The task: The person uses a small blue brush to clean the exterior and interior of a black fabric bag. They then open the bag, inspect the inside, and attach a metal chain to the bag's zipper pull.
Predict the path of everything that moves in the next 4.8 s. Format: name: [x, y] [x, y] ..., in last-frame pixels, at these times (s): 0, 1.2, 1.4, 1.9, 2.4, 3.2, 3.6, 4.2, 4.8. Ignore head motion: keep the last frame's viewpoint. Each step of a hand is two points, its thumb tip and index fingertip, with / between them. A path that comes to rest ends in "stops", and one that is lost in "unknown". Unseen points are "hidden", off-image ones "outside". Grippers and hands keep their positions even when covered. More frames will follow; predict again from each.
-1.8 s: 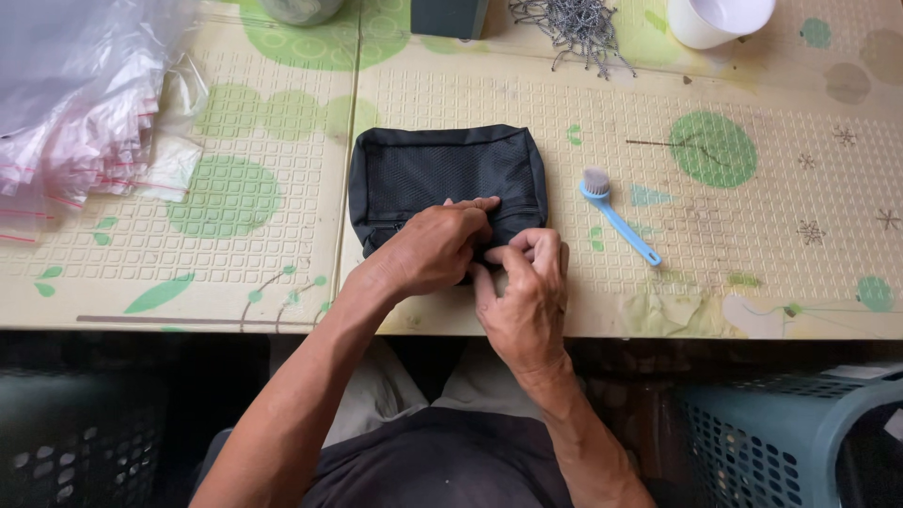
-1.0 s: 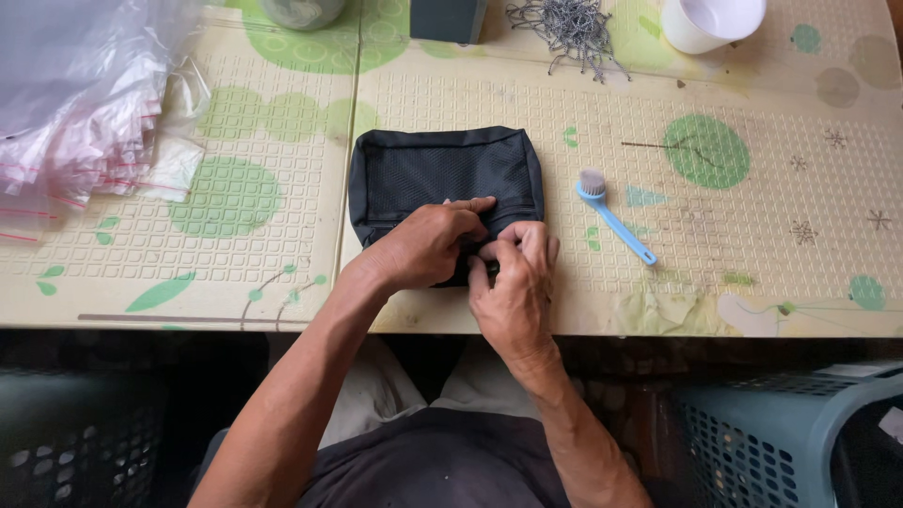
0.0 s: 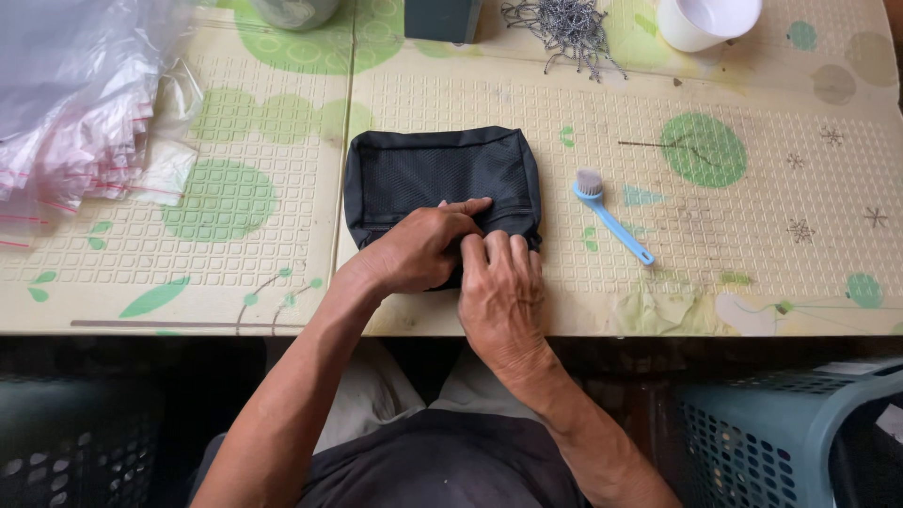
left hand: [454, 257]/[481, 248] [461, 255]/[465, 251] [461, 250]/[462, 249] [465, 247]/[464, 249] [461, 257]/[455, 250] [481, 250]/[472, 241] stops
right hand: [478, 265]/[474, 260] [474, 261]/[488, 259] [474, 259]/[488, 262] [472, 252]/[481, 256] [511, 241]/[514, 249] [492, 266]/[537, 239] [503, 252]/[520, 259] [517, 244]/[521, 248] [497, 256]/[511, 241]

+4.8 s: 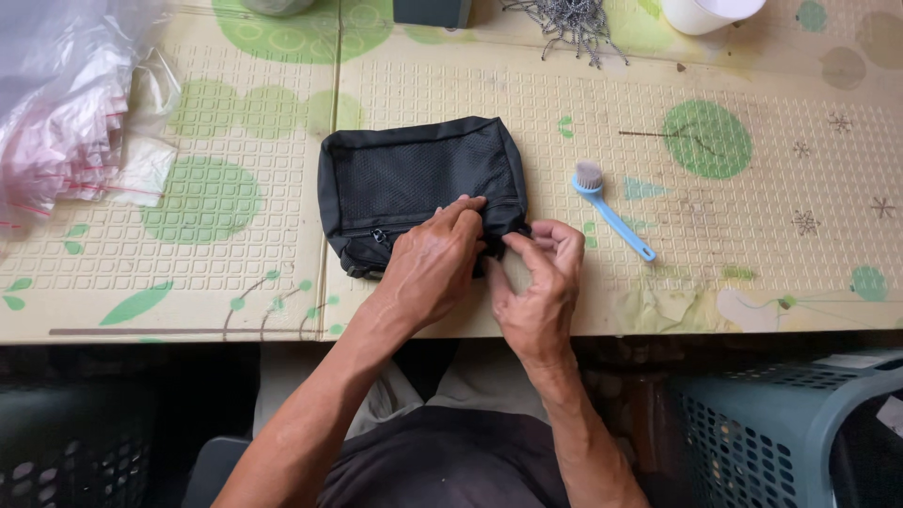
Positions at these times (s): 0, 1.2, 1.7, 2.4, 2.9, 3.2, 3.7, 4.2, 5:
left hand: [480, 245]/[470, 239] [477, 242]/[473, 235] [476, 241]/[478, 236] [476, 247]/[481, 237] [476, 244]/[474, 240] [471, 248]/[469, 242] [474, 240]/[471, 237] [465, 243]/[471, 237] [485, 221]/[470, 186]
right hand: [493, 256]/[507, 240] [497, 252]/[520, 262] [505, 239]/[504, 237] [508, 250]/[510, 255] [498, 242]/[508, 246] [483, 252]/[499, 246] [480, 251]/[495, 242] [501, 240]/[508, 253] [483, 198]/[480, 161]

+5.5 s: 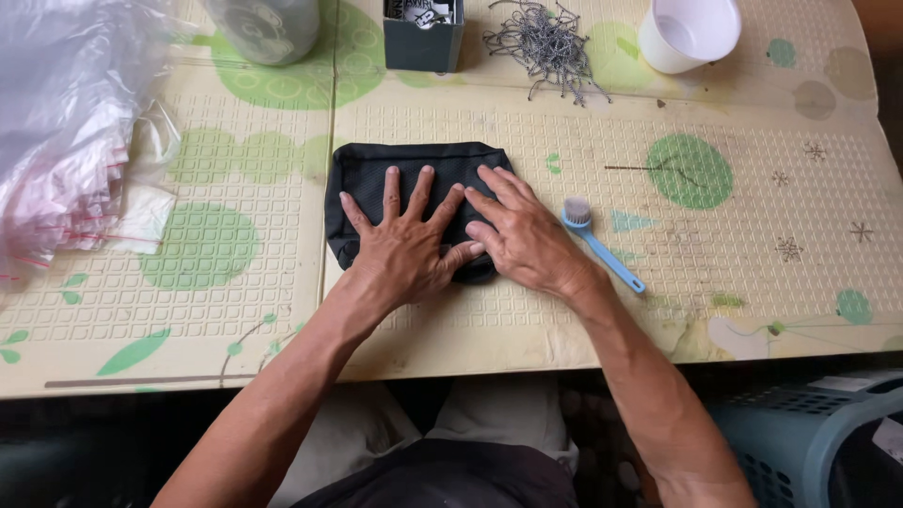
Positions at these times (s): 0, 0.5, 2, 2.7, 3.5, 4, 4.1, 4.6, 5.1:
small metal ball chain: hidden hidden [559, 42] [458, 106] [453, 140] [464, 157] [453, 134] [444, 138] [444, 141]
left hand: [481, 247]/[459, 193] [485, 244]/[466, 181] [468, 125]/[462, 123] [458, 136]/[450, 127] [448, 123]/[438, 107] [455, 125]/[440, 108] [453, 124]/[440, 110] [427, 107]/[419, 95] [421, 110]/[406, 93]
right hand: [470, 228]/[463, 191] [579, 89]/[572, 90] [556, 35]/[560, 31] [470, 113]/[469, 120] [454, 130]/[454, 117] [452, 132]/[459, 117] [447, 139]/[453, 117] [442, 145]/[451, 137] [442, 146]/[452, 139]

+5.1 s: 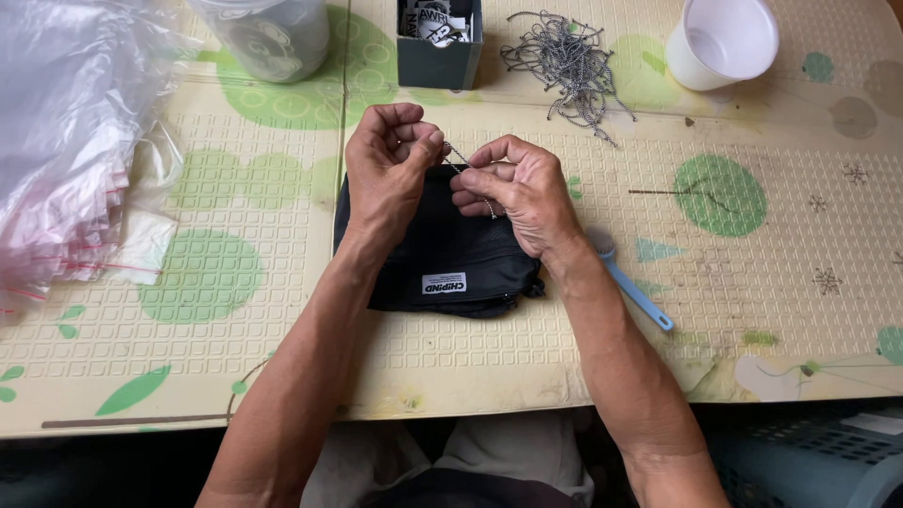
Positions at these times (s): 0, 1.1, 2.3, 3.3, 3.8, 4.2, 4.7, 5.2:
small metal ball chain: [461, 165] [456, 161] [467, 168] [475, 180] [499, 223] [535, 292] [542, 313] [515, 313]
left hand: [437, 132]/[421, 113] [431, 128]/[409, 112] [463, 155]/[448, 137] [468, 159]/[465, 141] [477, 198]/[480, 179] [524, 334]/[520, 323] [507, 308]/[503, 312] [491, 298]/[492, 300]
right hand: [460, 172]/[469, 163] [463, 169]/[467, 164] [469, 163]/[466, 163] [476, 164]/[472, 171] [506, 191]/[501, 199] [558, 306]/[550, 307] [551, 326]/[550, 328] [522, 310]/[520, 316]

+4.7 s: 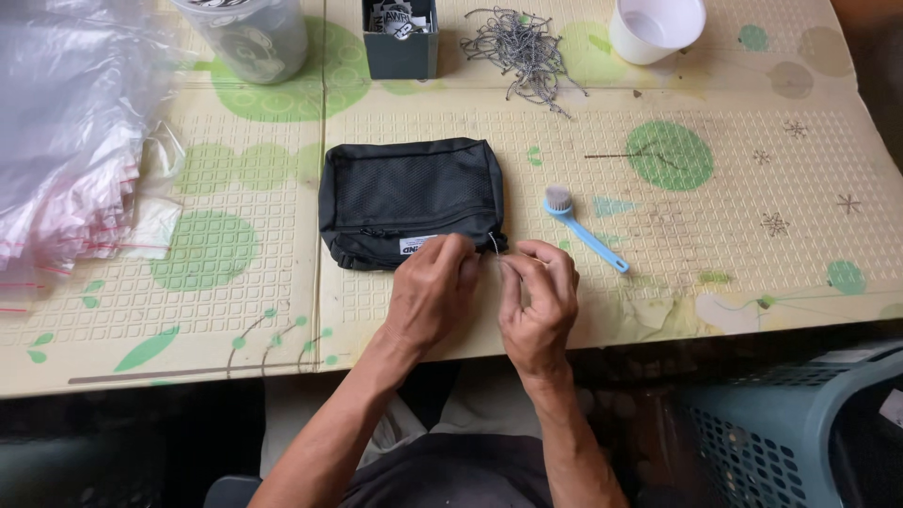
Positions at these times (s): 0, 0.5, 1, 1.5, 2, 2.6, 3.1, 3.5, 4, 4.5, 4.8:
small metal ball chain: [495, 247] [475, 254] [471, 251] [472, 252] [470, 255] [470, 256] [469, 254] [470, 253] [469, 255] [478, 253] [486, 250]
right hand: [504, 259]/[503, 259] [481, 251]/[480, 256] [476, 252]/[476, 257] [477, 254]/[477, 260] [476, 257]/[475, 262] [477, 253]/[477, 261] [474, 254]/[474, 258] [473, 255]/[473, 259] [472, 255]/[472, 257] [487, 254]/[486, 259] [501, 254]/[497, 260]

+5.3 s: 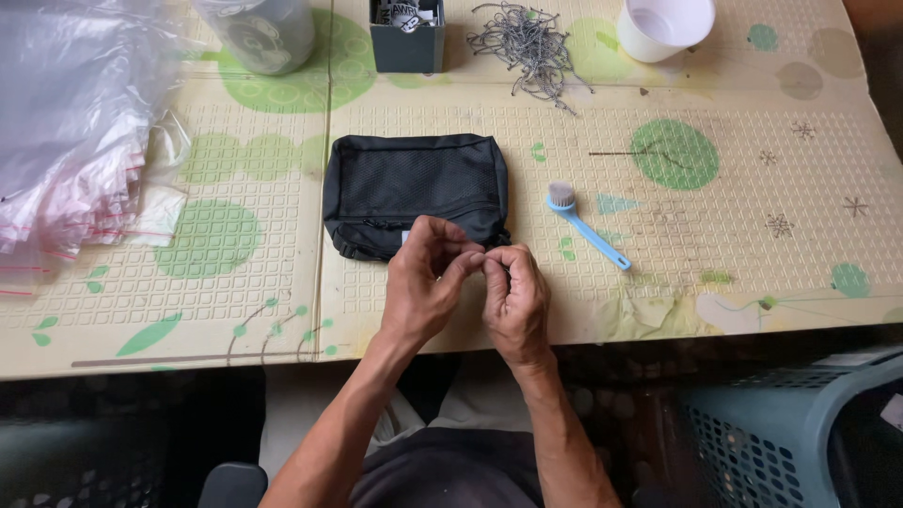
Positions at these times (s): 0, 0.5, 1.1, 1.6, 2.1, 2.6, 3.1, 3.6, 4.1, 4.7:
small metal ball chain: [484, 254] [479, 253] [491, 257] [490, 247] [486, 233] [481, 239] [472, 243] stops
left hand: [480, 252]/[462, 238] [479, 254]/[459, 246] [456, 263]/[443, 252] [472, 257]/[455, 240] [479, 246]/[477, 226] [469, 232]/[448, 215] [466, 235]/[454, 219] [463, 245]/[464, 223] [464, 250]/[466, 230] [459, 240]/[464, 223]
right hand: [490, 256]/[487, 261] [476, 272]/[485, 257] [509, 256]/[508, 256] [504, 247]/[500, 244] [490, 234]/[490, 236] [486, 240]/[487, 246] [477, 242]/[479, 249] [476, 244]/[477, 249] [473, 247]/[474, 250] [475, 242]/[482, 252]

